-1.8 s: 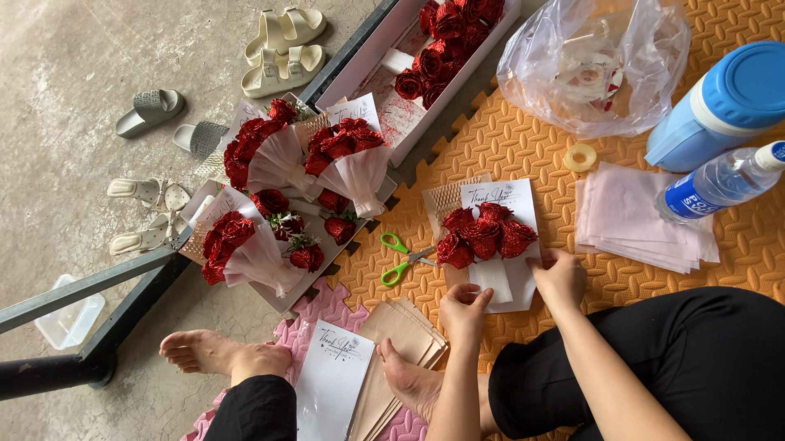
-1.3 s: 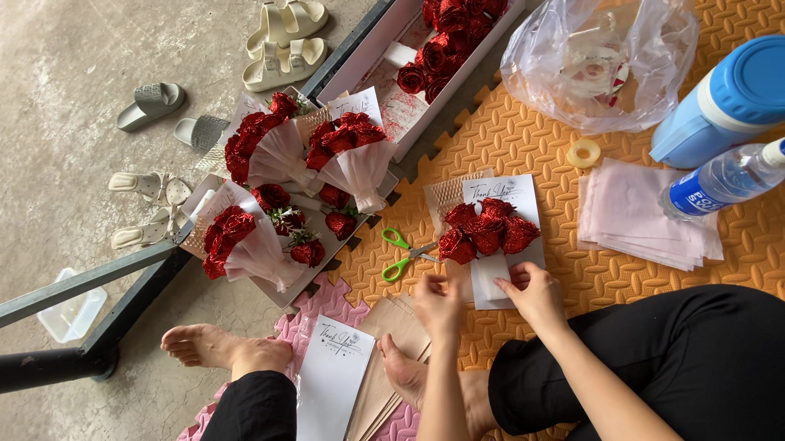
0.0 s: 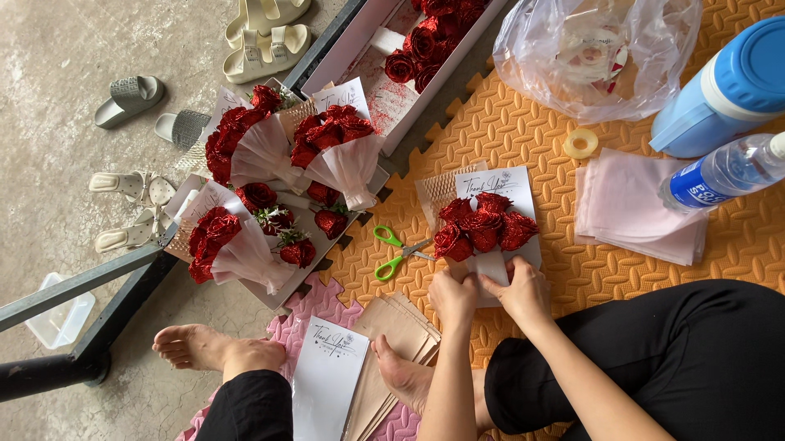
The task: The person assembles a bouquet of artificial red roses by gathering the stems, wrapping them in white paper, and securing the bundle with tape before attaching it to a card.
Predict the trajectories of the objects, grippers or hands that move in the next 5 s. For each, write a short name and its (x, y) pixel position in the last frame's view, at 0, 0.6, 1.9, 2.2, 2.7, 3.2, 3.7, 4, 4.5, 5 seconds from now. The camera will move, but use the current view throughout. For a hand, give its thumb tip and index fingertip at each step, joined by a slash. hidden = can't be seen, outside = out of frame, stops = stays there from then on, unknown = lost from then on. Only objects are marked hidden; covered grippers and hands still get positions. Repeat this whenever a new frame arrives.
left hand: (473, 276)/(463, 279) (477, 277)/(470, 276) (472, 275)/(463, 278) (474, 279)/(468, 277) (475, 278)/(464, 272) (468, 282)/(476, 281) (468, 297)/(476, 282) (473, 292)/(480, 277) (475, 290)/(476, 279) (471, 277)/(469, 277)

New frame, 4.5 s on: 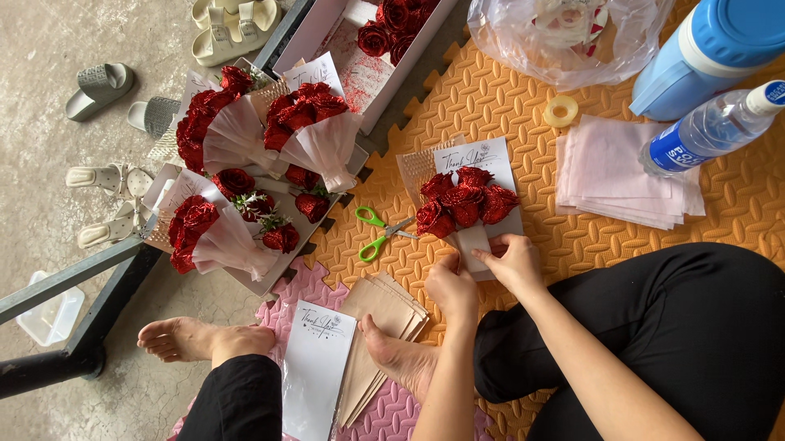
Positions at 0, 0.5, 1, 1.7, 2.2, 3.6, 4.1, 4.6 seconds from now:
left hand: (459, 266)/(460, 255) (455, 254)/(453, 254) (458, 254)/(452, 251) (455, 255)/(444, 256) (458, 254)/(459, 254) (453, 259)/(455, 257) (457, 264)/(463, 264) (453, 254)/(453, 255)

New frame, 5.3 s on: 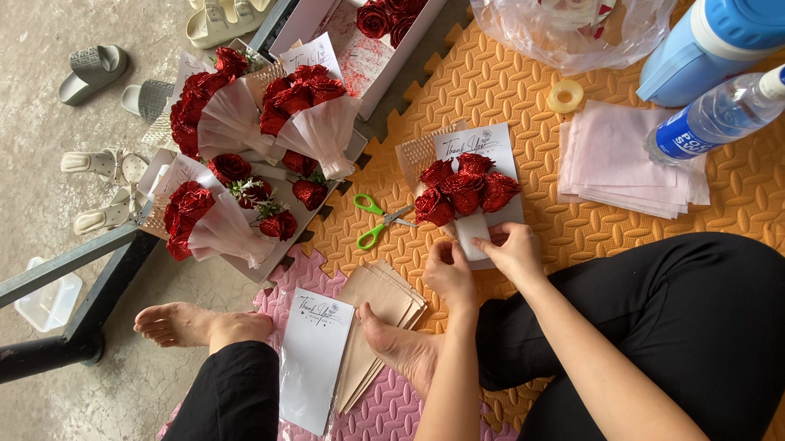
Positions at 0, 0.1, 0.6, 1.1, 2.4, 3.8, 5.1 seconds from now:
left hand: (453, 245)/(452, 245) (455, 247)/(455, 246) (452, 241)/(453, 242) (451, 244)/(447, 239) (449, 242)/(452, 243) (471, 247)/(457, 244) (468, 246)/(461, 246)
right hand: (476, 239)/(487, 231) (475, 239)/(486, 232) (474, 240)/(486, 234) (475, 239)/(486, 232) (476, 240)/(486, 233) (517, 228)/(527, 217) (503, 224)/(508, 229)

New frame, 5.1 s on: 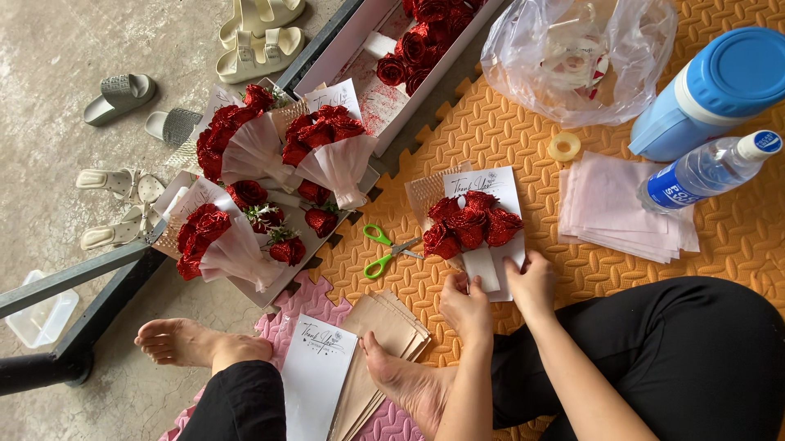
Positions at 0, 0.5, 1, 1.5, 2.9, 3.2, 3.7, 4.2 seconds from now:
left hand: (474, 280)/(468, 279) (475, 280)/(467, 280) (466, 280)/(462, 276) (468, 270)/(458, 272) (454, 276)/(456, 275) (456, 279)/(454, 279) (467, 275)/(458, 277) (464, 275)/(454, 280)
right hand: (508, 260)/(512, 265) (500, 264)/(510, 264) (478, 262)/(496, 271) (482, 268)/(496, 273) (476, 267)/(493, 272) (475, 267)/(495, 276) (478, 270)/(494, 275) (481, 272)/(492, 277)

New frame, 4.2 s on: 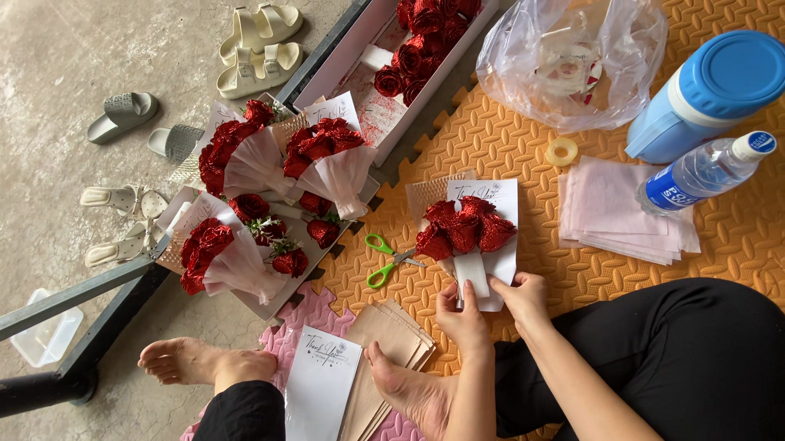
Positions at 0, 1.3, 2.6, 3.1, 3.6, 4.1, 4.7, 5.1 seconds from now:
red rose bouquet with white thank-you card and brown mesh paper: (465, 235) (446, 209) (454, 211) (455, 215) (451, 214) (451, 230) stops
left hand: (467, 282)/(457, 287) (450, 268)/(441, 268) (450, 271)/(447, 271) (448, 275)/(446, 276) (449, 274)/(443, 275) (453, 281)/(450, 282) stops
right hand: (484, 278)/(495, 282) (471, 259)/(477, 261) (478, 262)/(477, 256) (476, 268)/(474, 257) (474, 266)/(478, 258) (477, 267)/(482, 267) (479, 260)/(481, 262) (480, 268)/(488, 267)

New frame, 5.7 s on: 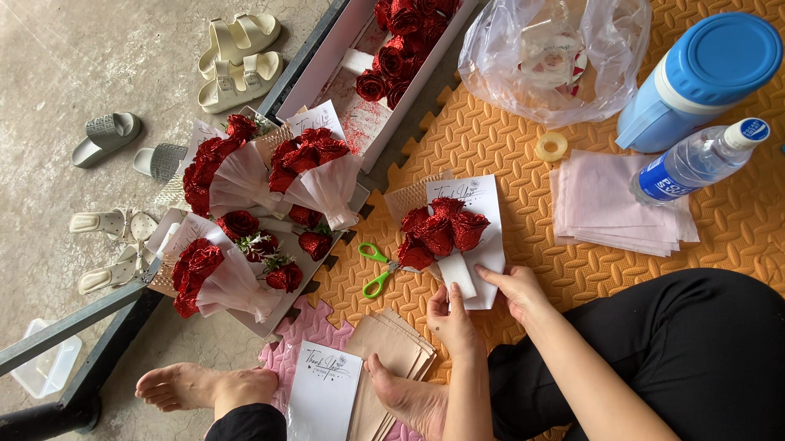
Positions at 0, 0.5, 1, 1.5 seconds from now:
right hand: (477, 268)/(478, 264) (474, 270)/(474, 263) (476, 274)/(469, 266) (491, 266)/(498, 263)

